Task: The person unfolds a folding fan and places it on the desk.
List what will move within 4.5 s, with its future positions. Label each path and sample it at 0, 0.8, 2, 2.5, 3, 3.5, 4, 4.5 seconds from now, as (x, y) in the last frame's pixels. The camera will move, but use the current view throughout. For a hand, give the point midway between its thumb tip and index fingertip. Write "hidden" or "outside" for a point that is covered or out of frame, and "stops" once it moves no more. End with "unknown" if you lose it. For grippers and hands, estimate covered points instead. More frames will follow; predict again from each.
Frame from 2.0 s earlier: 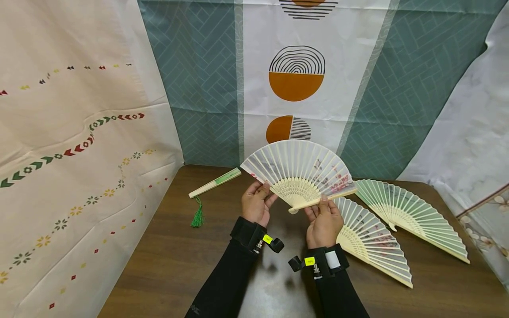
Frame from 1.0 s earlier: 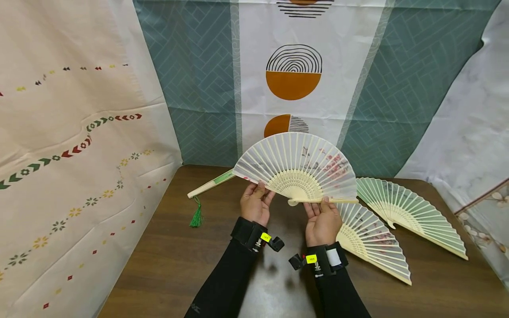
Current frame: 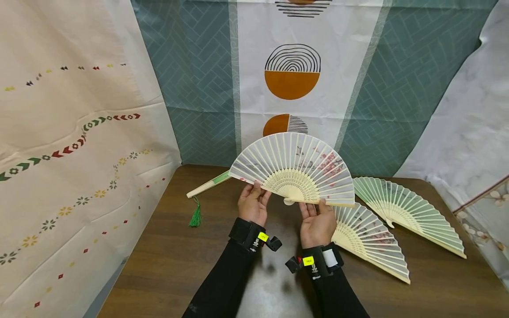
white folding fan with pink blossoms: (293, 168) (267, 226) (290, 255) (289, 254) (288, 255) (275, 254) stops
left hand: (256, 181) (228, 218) (244, 243) (242, 242) (237, 238) (241, 203) (215, 184) (203, 194)
right hand: (320, 196) (297, 262) (322, 297) unknown

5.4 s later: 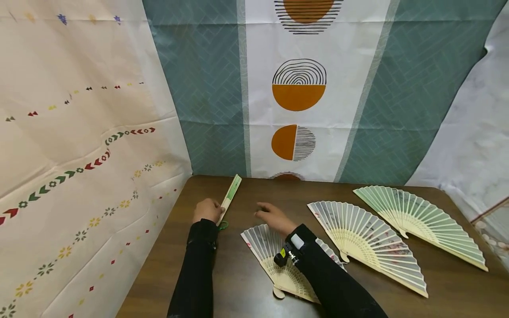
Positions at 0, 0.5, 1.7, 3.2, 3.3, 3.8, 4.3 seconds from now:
green folding fan with green tassel: (228, 199) (270, 185) (284, 200) (289, 189) (289, 188) (290, 185) (293, 183)
left hand: (220, 211) (260, 202) (279, 204) (274, 199) (274, 198) (271, 197) (271, 195)
right hand: (254, 209) (268, 193) (279, 211) (292, 206) (293, 205) (296, 204) (300, 202)

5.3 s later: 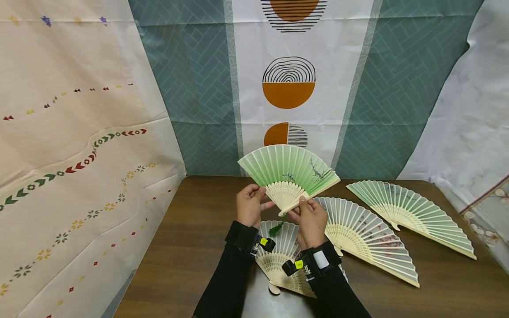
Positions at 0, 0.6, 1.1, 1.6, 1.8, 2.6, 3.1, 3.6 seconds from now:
green folding fan with green tassel: (287, 176) (289, 170) (290, 169) (290, 167) (290, 166) (289, 164) (283, 164) (230, 185)
left hand: (263, 189) (263, 187) (262, 187) (262, 186) (262, 186) (259, 188) (251, 189) (208, 209)
right hand: (299, 197) (304, 195) (305, 195) (307, 194) (308, 194) (308, 193) (300, 196) (251, 197)

